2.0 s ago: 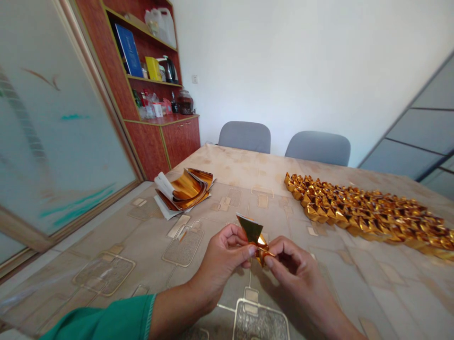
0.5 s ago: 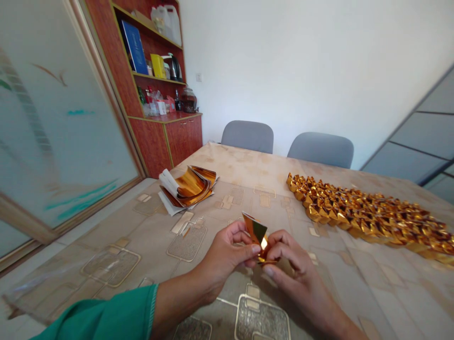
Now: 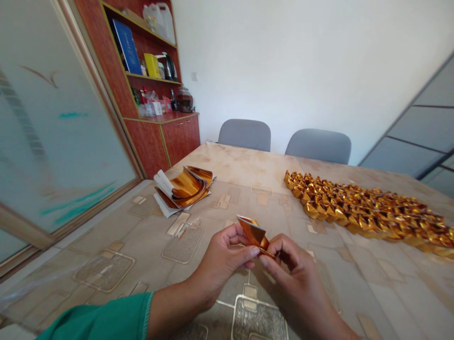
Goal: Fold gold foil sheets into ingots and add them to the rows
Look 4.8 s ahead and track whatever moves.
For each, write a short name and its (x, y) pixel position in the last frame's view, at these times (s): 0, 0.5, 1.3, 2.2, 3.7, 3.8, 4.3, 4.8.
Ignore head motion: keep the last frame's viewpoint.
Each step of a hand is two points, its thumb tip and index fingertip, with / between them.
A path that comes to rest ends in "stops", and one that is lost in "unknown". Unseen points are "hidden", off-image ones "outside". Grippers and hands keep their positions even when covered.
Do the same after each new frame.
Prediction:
folded gold foil ingot: (256, 236) (256, 236) (257, 234) (254, 238) (266, 241) (264, 249) (267, 272) (258, 264)
left hand: (265, 249)/(258, 240) (266, 250)/(257, 243) (265, 247)/(255, 247) (262, 246)/(255, 244) (258, 243)/(258, 251) (260, 246)/(256, 254) (267, 255)/(257, 253) (255, 249)/(252, 245)
right hand: (261, 253)/(270, 267) (262, 254)/(270, 264) (265, 248)/(271, 262) (266, 250)/(269, 240) (282, 244)/(275, 240) (277, 251)/(274, 244) (280, 241)/(271, 239) (263, 273)/(249, 266)

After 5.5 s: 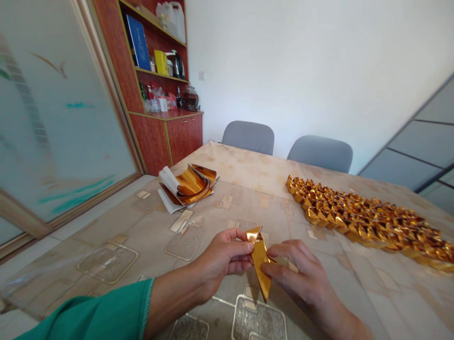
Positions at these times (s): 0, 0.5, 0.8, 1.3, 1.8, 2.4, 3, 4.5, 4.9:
folded gold foil ingot: (260, 261) (265, 258) (271, 267) (271, 262) (268, 269) (262, 258) (262, 256) (262, 250) (262, 249)
left hand: (260, 247)/(249, 242) (276, 271)/(256, 265) (278, 274)/(260, 269) (263, 258)/(255, 245) (264, 262)/(253, 249) (264, 259)/(252, 250) (269, 258)/(254, 253) (268, 252)/(253, 249) (266, 250)/(251, 250)
right hand: (272, 272)/(257, 263) (264, 263)/(266, 265) (270, 257)/(268, 268) (274, 264)/(269, 254) (277, 286)/(267, 285) (273, 269)/(270, 275) (268, 263)/(270, 277) (266, 254)/(273, 253) (267, 254)/(270, 261)

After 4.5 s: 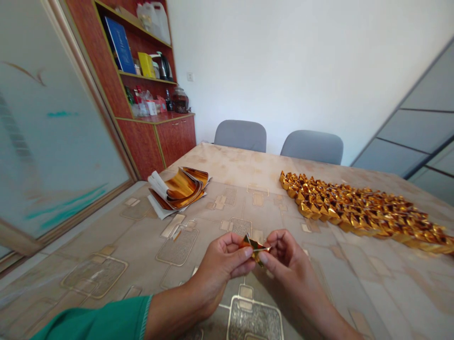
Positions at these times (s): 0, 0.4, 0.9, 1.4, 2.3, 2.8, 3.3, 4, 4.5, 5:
right hand: (259, 252)/(266, 251) (260, 252)/(264, 259) (257, 255)/(260, 260) (260, 257)/(263, 259) (262, 253)/(263, 271) (262, 254)/(265, 264) (255, 263)/(250, 263) (263, 250)/(261, 265) (266, 244)/(266, 260) (260, 251)/(265, 259)

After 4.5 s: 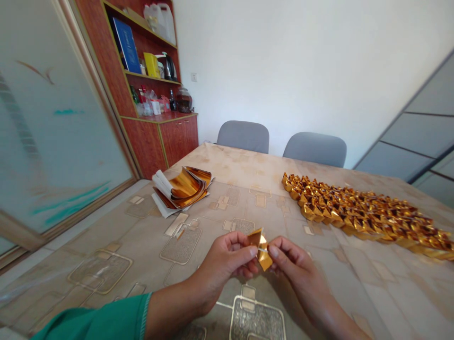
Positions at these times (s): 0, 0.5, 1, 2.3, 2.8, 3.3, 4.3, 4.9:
folded gold foil ingot: (261, 248) (261, 243) (260, 244) (273, 277) (268, 278) (265, 273) (253, 248) (263, 273)
left hand: (263, 249)/(254, 250) (261, 246)/(249, 246) (260, 245)/(251, 247) (271, 271)/(271, 274) (267, 266)/(266, 263) (265, 264)/(261, 246) (250, 242)/(249, 245) (266, 261)/(260, 252)
right hand: (270, 245)/(269, 261) (264, 252)/(269, 260) (261, 252)/(265, 263) (282, 261)/(278, 284) (277, 258)/(276, 276) (273, 259)/(273, 272) (262, 268)/(258, 268) (270, 259)/(268, 277)

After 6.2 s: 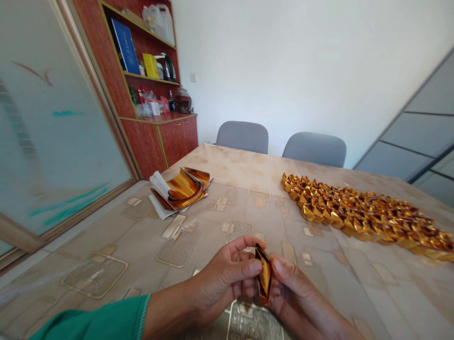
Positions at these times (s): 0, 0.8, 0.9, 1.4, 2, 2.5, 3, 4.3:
folded gold foil ingot: (264, 274) (263, 272) (263, 271) (258, 270) (260, 283) (260, 286) (255, 283) (256, 276)
left hand: (265, 268)/(261, 250) (262, 267)/(259, 246) (262, 265)/(258, 246) (259, 260)/(256, 250) (262, 277)/(265, 258) (262, 275)/(262, 257) (267, 273)/(260, 260) (261, 273)/(260, 257)
right hand: (275, 263)/(263, 271) (272, 267)/(259, 264) (273, 262)/(262, 257) (268, 262)/(263, 265) (270, 278)/(247, 265) (269, 280)/(256, 278) (267, 277)/(255, 280) (268, 274)/(257, 270)

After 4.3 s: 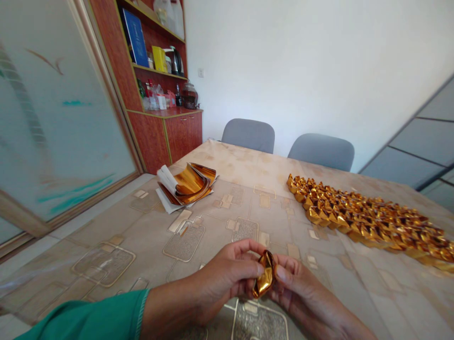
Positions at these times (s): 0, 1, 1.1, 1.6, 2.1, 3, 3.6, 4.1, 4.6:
folded gold foil ingot: (263, 276) (279, 250) (275, 253) (272, 274) (264, 272) (268, 275) (271, 275) (265, 252) (266, 252)
left hand: (270, 273)/(267, 257) (267, 263)/(268, 245) (270, 272)/(266, 245) (268, 267)/(268, 253) (274, 269)/(266, 252) (265, 263)/(266, 254) (269, 262)/(266, 256) (262, 249)/(255, 241) (263, 251)/(258, 241)
right hand: (275, 274)/(264, 270) (288, 258)/(277, 251) (285, 264)/(275, 256) (288, 267)/(270, 274) (277, 270)/(266, 274) (274, 265)/(268, 282) (272, 259)/(262, 276) (271, 269)/(271, 261) (271, 262)/(271, 260)

